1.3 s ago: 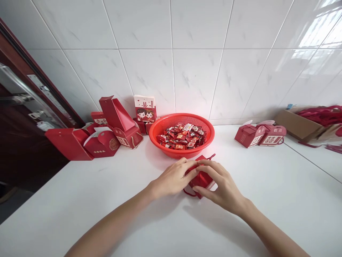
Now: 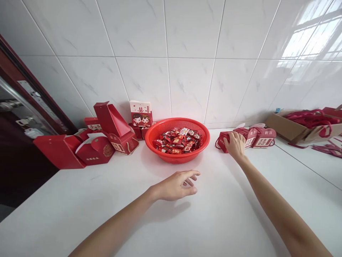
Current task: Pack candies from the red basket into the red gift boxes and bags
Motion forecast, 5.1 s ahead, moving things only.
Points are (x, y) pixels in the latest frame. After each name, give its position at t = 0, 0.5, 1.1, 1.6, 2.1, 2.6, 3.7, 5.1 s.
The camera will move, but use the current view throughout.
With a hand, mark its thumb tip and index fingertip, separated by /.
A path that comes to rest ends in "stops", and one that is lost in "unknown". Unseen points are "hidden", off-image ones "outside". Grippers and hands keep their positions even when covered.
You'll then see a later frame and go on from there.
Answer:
small red gift box with gold emblem and cord handle: (227, 141) (235, 139) (240, 140) stops
red paper gift bag with oval window: (111, 120) (111, 120) (111, 120) (113, 123) (114, 124) (139, 130) (181, 191) (181, 192)
left hand: (197, 192)/(201, 175) (195, 196)/(201, 182) (139, 135)/(139, 132) unknown
right hand: (225, 137)/(225, 135) (233, 133)/(235, 132) (219, 151)/(219, 149) (187, 218)/(191, 230) (186, 219)/(190, 227) (190, 205)/(190, 212) (195, 195)/(192, 182) (189, 124)/(194, 127)

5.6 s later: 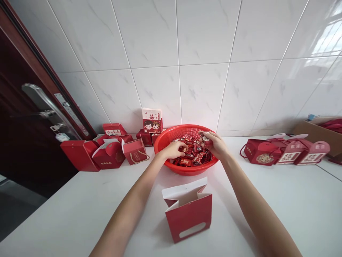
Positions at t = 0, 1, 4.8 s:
handful of red wrapped candies: (204, 138) (201, 139) (196, 141)
right hand: (202, 132)/(201, 133) (198, 136)/(199, 137) (193, 142)/(198, 145)

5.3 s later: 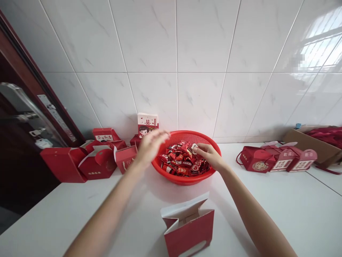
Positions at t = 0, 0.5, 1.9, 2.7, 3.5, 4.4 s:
handful of red wrapped candies: (193, 148) (191, 150) (199, 145) (199, 144) (198, 145) (193, 148)
left hand: (175, 137)/(175, 137) (188, 149)/(189, 152) (183, 174)/(187, 164) (187, 153)/(186, 154) (185, 148)/(185, 148) (187, 155)/(185, 144)
right hand: (192, 148)/(192, 153) (190, 149)/(191, 155) (195, 143)/(196, 147) (196, 141)/(196, 145) (198, 143)/(194, 144) (195, 146)/(191, 148)

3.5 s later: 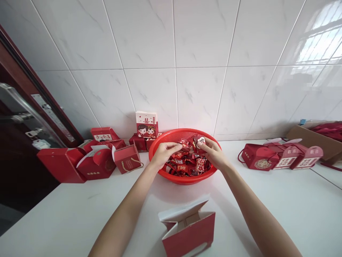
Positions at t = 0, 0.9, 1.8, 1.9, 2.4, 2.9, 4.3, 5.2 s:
red paper gift bag with oval window: (189, 230) (189, 230) (189, 230) (189, 230) (189, 230) (189, 230) (191, 232) (194, 238)
handful of red wrapped candies: (198, 143) (192, 147) (195, 145) (195, 145) (197, 144) (189, 145) (204, 189) (193, 220)
left hand: (184, 147)/(184, 147) (186, 154)/(185, 142) (185, 158)/(186, 157) (184, 167)/(185, 165) (185, 171)/(185, 170) (180, 145)/(175, 145) (178, 217)/(177, 234) (181, 227)/(185, 231)
right hand: (197, 142)/(194, 143) (194, 145)/(191, 146) (196, 142)/(196, 144) (197, 141)/(196, 143) (198, 139)/(196, 141) (195, 140)/(193, 141) (208, 190)/(201, 182) (197, 216)/(200, 225)

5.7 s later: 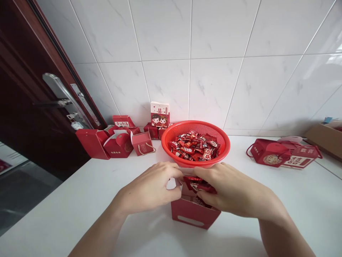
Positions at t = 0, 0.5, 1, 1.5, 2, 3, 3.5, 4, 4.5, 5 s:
red paper gift bag with oval window: (194, 207) (193, 203) (192, 201) (191, 193) (188, 189) (187, 177) (190, 163) (199, 161) (205, 159) (200, 161)
handful of red wrapped candies: (197, 188) (195, 187) (197, 186) (198, 177) (182, 207) (184, 198) (183, 186) (196, 180) (204, 176) (201, 180)
left hand: (176, 189)/(189, 192) (177, 184)/(187, 185) (174, 180)/(186, 179) (176, 173)/(184, 172) (177, 165)/(182, 168) (175, 155)/(177, 160) (186, 131)/(181, 141) (190, 136)/(189, 145) (201, 141)/(199, 139) (192, 147)/(191, 139)

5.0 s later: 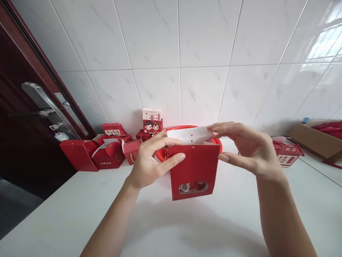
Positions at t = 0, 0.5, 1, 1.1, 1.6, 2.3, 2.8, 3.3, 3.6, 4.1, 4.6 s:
red paper gift bag with oval window: (193, 167) (188, 166) (188, 170) (189, 170) (190, 169) (190, 171) (192, 176) (190, 172) (184, 171) (183, 173) (202, 180)
handful of red wrapped candies: (193, 188) (187, 185) (188, 191) (189, 190) (190, 189) (190, 192) (192, 199) (189, 197) (183, 194) (182, 194) (204, 198)
left hand: (183, 154)/(182, 147) (180, 148)/(179, 139) (180, 146)/(174, 126) (180, 147)/(176, 128) (180, 143)/(179, 142) (179, 144)/(178, 139) (181, 146)/(180, 145) (180, 145)/(177, 152) (179, 144)/(177, 137) (177, 142)/(173, 136) (185, 158)/(182, 153)
right hand: (217, 156)/(213, 134) (202, 147)/(202, 150) (201, 143)/(205, 152) (201, 143)/(205, 151) (203, 140)/(213, 151) (204, 142)/(208, 150) (216, 150)/(206, 144) (209, 147)/(206, 146) (204, 146)/(201, 147) (202, 145)/(195, 135) (208, 148)/(205, 143)

